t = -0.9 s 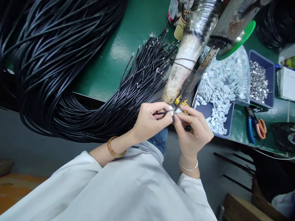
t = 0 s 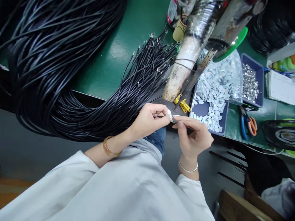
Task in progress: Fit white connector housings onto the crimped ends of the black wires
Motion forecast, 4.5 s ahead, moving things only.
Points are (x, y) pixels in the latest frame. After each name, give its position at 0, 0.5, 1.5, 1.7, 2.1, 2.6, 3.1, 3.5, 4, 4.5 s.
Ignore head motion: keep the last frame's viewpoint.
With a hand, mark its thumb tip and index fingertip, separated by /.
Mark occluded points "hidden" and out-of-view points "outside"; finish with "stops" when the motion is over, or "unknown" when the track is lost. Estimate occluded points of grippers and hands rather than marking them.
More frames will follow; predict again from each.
black wire: (159, 117) (161, 113) (160, 127) (152, 137) hidden hidden hidden hidden hidden hidden
white connector housing: (176, 118) (177, 111) (174, 128) (165, 137) hidden hidden hidden hidden hidden hidden
black wire: hidden hidden hidden hidden (151, 93) (157, 117) (159, 119) (163, 121) stops
white connector housing: hidden hidden hidden hidden hidden (213, 111) (176, 115) (187, 114) (174, 117) (174, 119)
left hand: (172, 120)/(170, 123) (172, 113)/(170, 119) (167, 130)/(166, 136) (158, 137)/(159, 139) (150, 96)/(153, 95) (170, 120)/(170, 121) (174, 123)/(169, 120) (177, 124)/(172, 128) (180, 126)/(170, 127) (178, 132)/(170, 132)
right hand: (181, 122)/(182, 122) (176, 118)/(178, 118) unknown

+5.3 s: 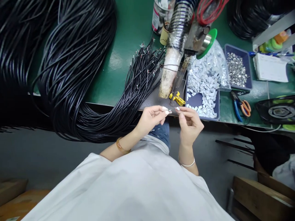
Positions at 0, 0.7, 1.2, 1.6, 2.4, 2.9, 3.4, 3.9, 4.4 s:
black wire: (159, 113) (159, 111) (160, 107) (159, 105) (160, 107) (159, 107) (161, 113) (160, 109) (160, 107)
white connector housing: (177, 109) (175, 108) (174, 105) (173, 102) (173, 103) (172, 106) (173, 114) (173, 107) (174, 104)
left hand: (173, 113)/(169, 116) (173, 111)/(170, 113) (171, 107)/(170, 109) (170, 105)/(169, 106) (169, 106)/(170, 108) (169, 108)/(168, 110) (171, 116)/(168, 118) (170, 109)/(169, 113) (170, 107)/(170, 109)
right hand: (181, 114)/(179, 114) (178, 114)/(179, 113) (173, 112)/(173, 111) (172, 110)/(172, 109) (173, 109)/(173, 107) (173, 112)/(172, 112) (175, 114)/(175, 114) (186, 111)/(187, 109) (174, 109)/(174, 108)

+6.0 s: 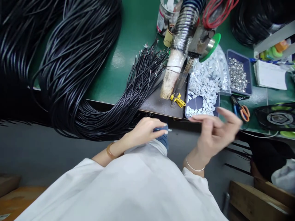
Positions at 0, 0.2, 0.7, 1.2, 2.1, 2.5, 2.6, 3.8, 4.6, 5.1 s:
black wire: hidden hidden (135, 92) (169, 134) (164, 116) (163, 117) (163, 117) (160, 116) (160, 111) (160, 108)
white connector housing: hidden hidden hidden hidden (173, 113) (173, 114) (173, 114) (172, 110) (174, 109) (174, 106)
right hand: (187, 115)/(191, 113) (186, 115)/(190, 116) (200, 106)/(201, 108) (202, 98)/(197, 97) (176, 116)/(173, 116) (174, 117)/(173, 117) (174, 117)/(173, 117) (174, 115)/(174, 116) (177, 115)/(177, 114) (174, 114)/(173, 114)

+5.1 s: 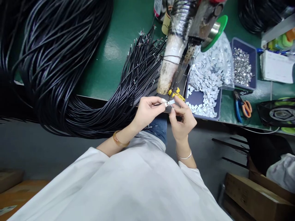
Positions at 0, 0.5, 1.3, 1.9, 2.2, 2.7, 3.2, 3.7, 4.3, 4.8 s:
black wire: (157, 104) (157, 102) (158, 105) (157, 106) (158, 104) (160, 117) hidden hidden hidden hidden
white connector housing: (172, 102) (172, 101) (172, 105) (171, 104) (173, 101) (177, 118) hidden hidden hidden hidden
black wire: hidden hidden hidden hidden hidden hidden (143, 88) (127, 82) (156, 110) (158, 112)
white connector housing: hidden hidden hidden hidden hidden hidden hidden (199, 104) (178, 105) (169, 106)
left hand: (172, 106)/(169, 105) (169, 103)/(168, 104) (169, 107)/(166, 109) (167, 106)/(168, 110) (168, 104)/(169, 106) (170, 116)/(170, 118) (142, 92)/(145, 87) (132, 84)/(131, 82) (170, 110)/(166, 110) (174, 117)/(167, 116)
right hand: (172, 111)/(171, 110) (172, 108)/(171, 109) (173, 109)/(173, 109) (172, 108)/(172, 108) (171, 106)/(170, 106) (214, 118)/(213, 118) (201, 107)/(201, 109) (201, 105)/(203, 106) (181, 109)/(180, 111) (172, 111)/(171, 112)

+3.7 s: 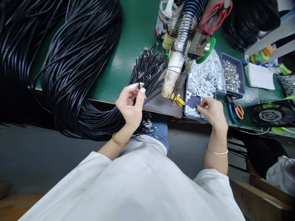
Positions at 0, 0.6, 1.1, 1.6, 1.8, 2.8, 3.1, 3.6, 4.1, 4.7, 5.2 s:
black wire: (139, 87) (161, 111) (163, 113) (161, 109) (160, 108) (161, 106) (161, 105) (161, 108) (162, 108) (162, 106) (163, 117)
white connector housing: (197, 107) (180, 107) (172, 108) (178, 107) (174, 108) (174, 104) (174, 103) (175, 107) (174, 106) (175, 103) (178, 117)
left hand: (143, 89)/(141, 87) (173, 111)/(170, 111) (177, 117)/(171, 117) (174, 112)/(170, 112) (173, 110)/(170, 110) (171, 106)/(172, 106) (170, 105)/(172, 106) (170, 109)/(169, 111) (171, 110)/(171, 112) (173, 106)/(172, 108) (171, 118)/(171, 117)
right hand: (199, 108)/(201, 108) (183, 110)/(182, 112) (175, 113)/(174, 113) (183, 114)/(180, 112) (177, 114)/(176, 113) (173, 109)/(173, 110) (173, 108)/(173, 107) (198, 111)/(201, 107) (175, 112)/(174, 111) (174, 110)/(173, 110) (225, 115)/(230, 114)

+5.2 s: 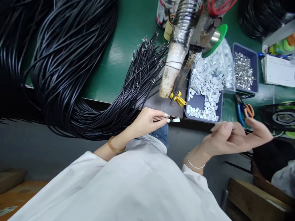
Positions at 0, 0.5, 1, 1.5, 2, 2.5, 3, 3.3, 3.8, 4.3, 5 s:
black wire: hidden (143, 87) (166, 123) (162, 112) (171, 133) (156, 113) (161, 116) (161, 116) (161, 115) (161, 117) (158, 114)
white connector housing: hidden hidden (197, 104) (192, 106) (181, 92) (197, 102) (172, 114) (177, 108) (170, 110) stops
left hand: (169, 121)/(170, 118) (145, 89)/(146, 84) (172, 127)/(176, 117) (170, 114)/(168, 112) (180, 136)/(177, 139) (167, 113)/(164, 113) (171, 116)/(170, 118) (173, 116)/(168, 116) (177, 117)/(169, 119) (176, 120)/(168, 122) (172, 117)/(168, 116)
right hand: (232, 122)/(237, 121) (198, 112)/(198, 114) (200, 106)/(201, 109) (195, 108)/(198, 113) (183, 95)/(183, 98) (200, 102)/(203, 106) (173, 116)/(172, 118) (179, 113)/(178, 113) (173, 115)/(171, 113) (174, 117)/(171, 115) (172, 116)/(172, 113)

